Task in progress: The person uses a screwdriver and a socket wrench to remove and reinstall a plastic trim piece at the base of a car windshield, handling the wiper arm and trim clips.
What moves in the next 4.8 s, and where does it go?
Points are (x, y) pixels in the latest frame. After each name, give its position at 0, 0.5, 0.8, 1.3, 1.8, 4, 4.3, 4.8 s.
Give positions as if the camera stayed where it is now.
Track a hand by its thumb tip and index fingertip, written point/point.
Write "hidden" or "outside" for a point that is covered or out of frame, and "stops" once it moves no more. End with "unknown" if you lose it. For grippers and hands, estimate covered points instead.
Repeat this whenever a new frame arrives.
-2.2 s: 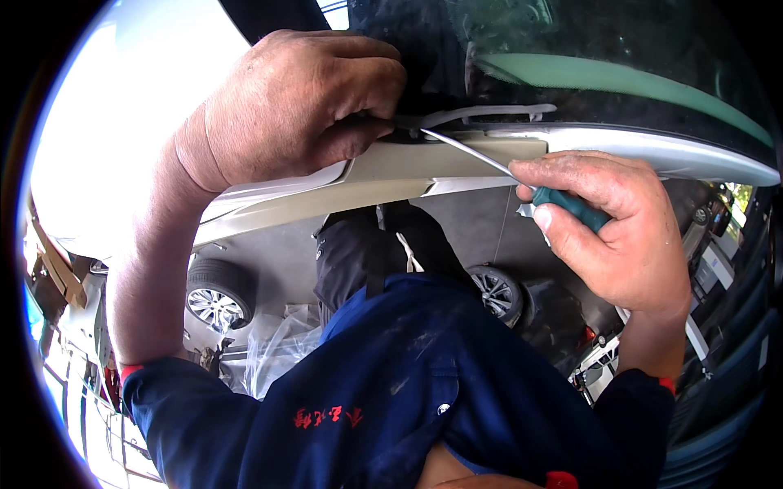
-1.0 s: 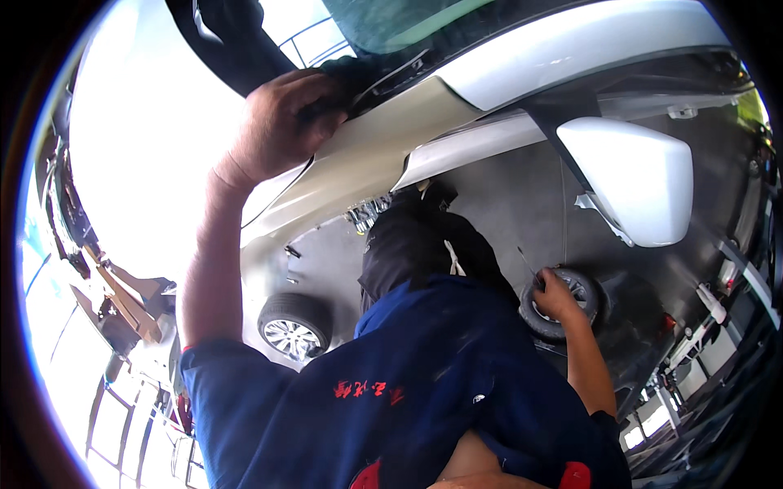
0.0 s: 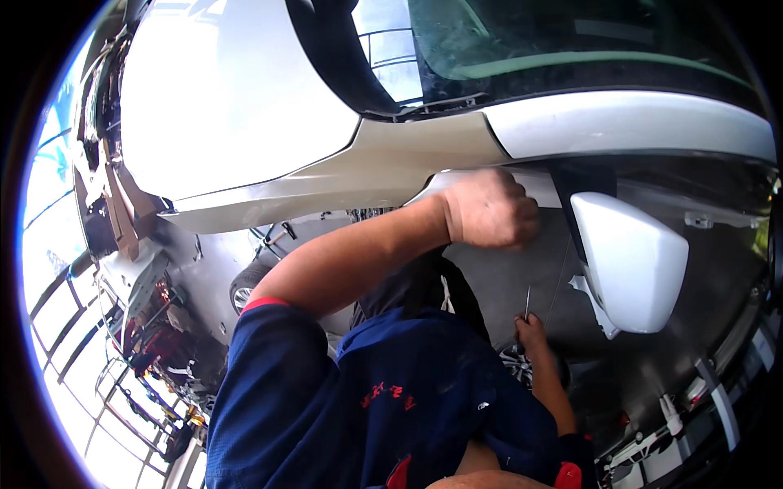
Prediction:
green-handled screwdriver: (526, 318) hidden hidden hidden hidden (498, 305) (482, 300) (439, 299)
left hand: (520, 232)/(508, 219) (519, 229)/(512, 216) (525, 229)/(521, 216) (524, 233)/(520, 220) (521, 238)/(518, 220) (514, 218)/(506, 209) (517, 203)/(504, 203) unknown
right hand: (515, 317)/(515, 320) (512, 289)/(513, 293) (509, 295)/(510, 300) (500, 290)/(501, 294) (494, 295)/(494, 298) (489, 299)/(487, 303) (476, 296)/(474, 298) (438, 296)/(435, 295)

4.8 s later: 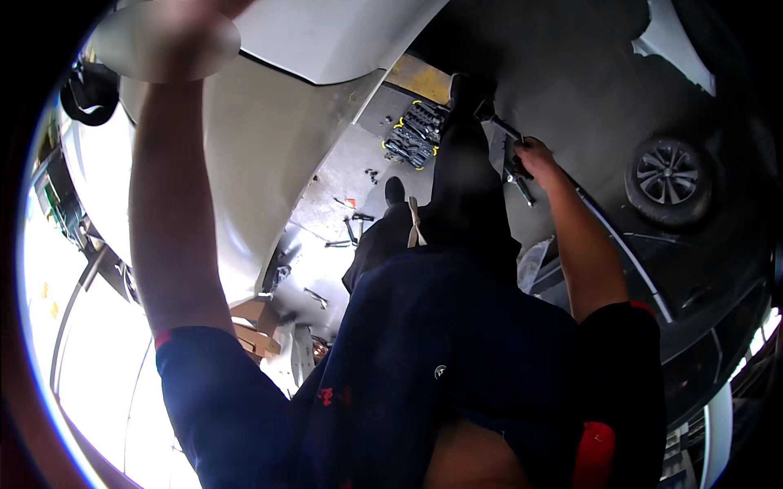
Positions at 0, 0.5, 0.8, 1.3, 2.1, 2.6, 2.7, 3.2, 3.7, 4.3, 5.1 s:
green-handled screwdriver: (519, 147) (471, 265) (464, 263) (452, 184) (458, 179) stops
cordless ratchet wrench with extension: hidden (471, 218) (471, 218) (471, 218) (464, 182) (422, 206) (414, 208) (406, 225) (394, 184) (384, 216) (385, 211)
steel extension bar with bit: hidden hidden hidden hidden hidden hidden hidden hidden (398, 173) (389, 206) (390, 197)
small steel socket: hidden hidden (467, 155) (467, 155) (467, 153) (445, 174) (437, 175) hidden hidden hidden hidden
right hand: (518, 146)/(515, 148) (467, 267)/(468, 265) (455, 261)/(458, 256) (452, 187)/(454, 185) (461, 180)/(468, 180) (438, 201)/(436, 203) (441, 180)/(432, 181) (445, 136)/(442, 138) (397, 162)/(393, 165) (425, 110)/(427, 109) (408, 125)/(413, 123)

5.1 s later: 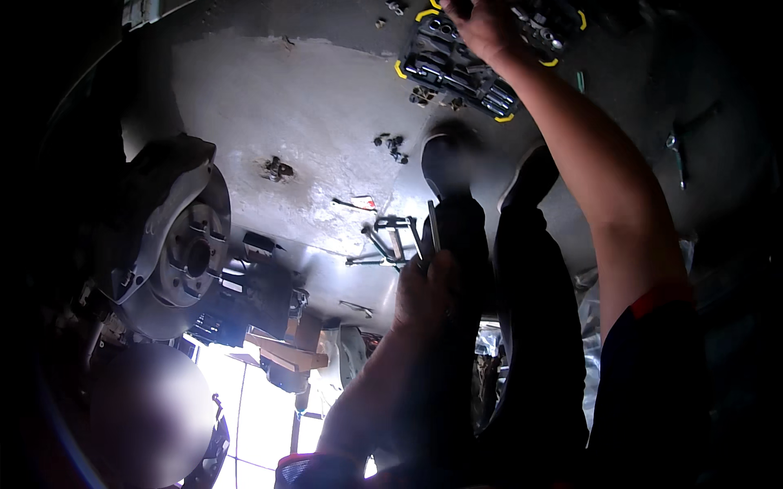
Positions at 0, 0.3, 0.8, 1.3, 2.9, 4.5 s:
cordless ratchet wrench with extension: (426, 271) (446, 259) (461, 287) (465, 289) (467, 276) hidden
steel extension bar with bit: (434, 227) (456, 215) (470, 190) (483, 200) (441, 194) hidden
left hand: (450, 253)/(453, 266) (466, 241)/(466, 255) (481, 285)/(475, 277) (473, 269)/(477, 281) (449, 237)/(477, 250) unknown
right hand: (442, 15)/(454, 12) (465, 195)/(445, 206) (479, 160)/(462, 168) (500, 192)/(481, 194) (504, 12)/(506, 9) unknown

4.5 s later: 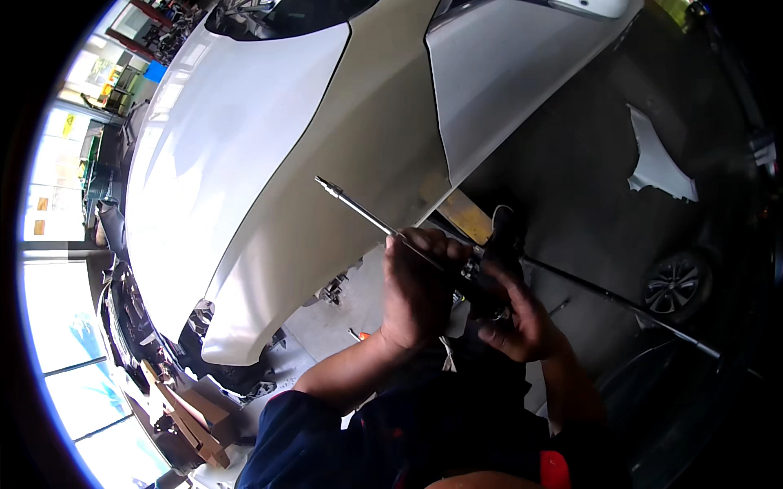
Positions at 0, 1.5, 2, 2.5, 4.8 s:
cordless ratchet wrench with extension: (459, 281) hidden outside hidden hidden
steel extension bar with bit: (346, 200) hidden outside outside (361, 6)
black plastic windshield trim: hidden outside (359, 8) (353, 0) outside
left hand: (392, 236)/(431, 246) (368, 1)/outside (352, 7)/(350, 11) outside/(346, 2) outside/(344, 4)

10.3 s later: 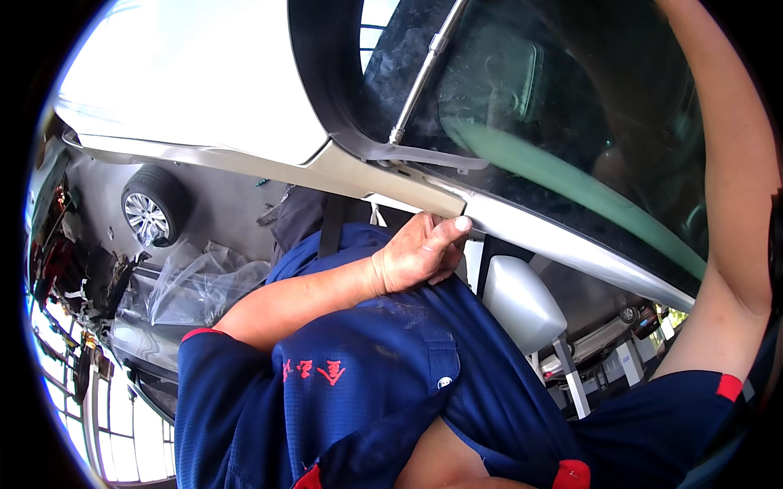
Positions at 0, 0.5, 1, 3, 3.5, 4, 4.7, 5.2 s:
steel extension bar with bit: hidden (419, 95) (443, 97) (415, 102) hidden hidden (411, 97) (413, 99)
left hand: (468, 216)/(436, 263) (467, 213)/(439, 264) (473, 216)/(451, 260) (465, 219)/(446, 259) (464, 220)/(451, 261) (469, 222)/(452, 261) (467, 224)/(451, 256) (471, 219)/(459, 257)

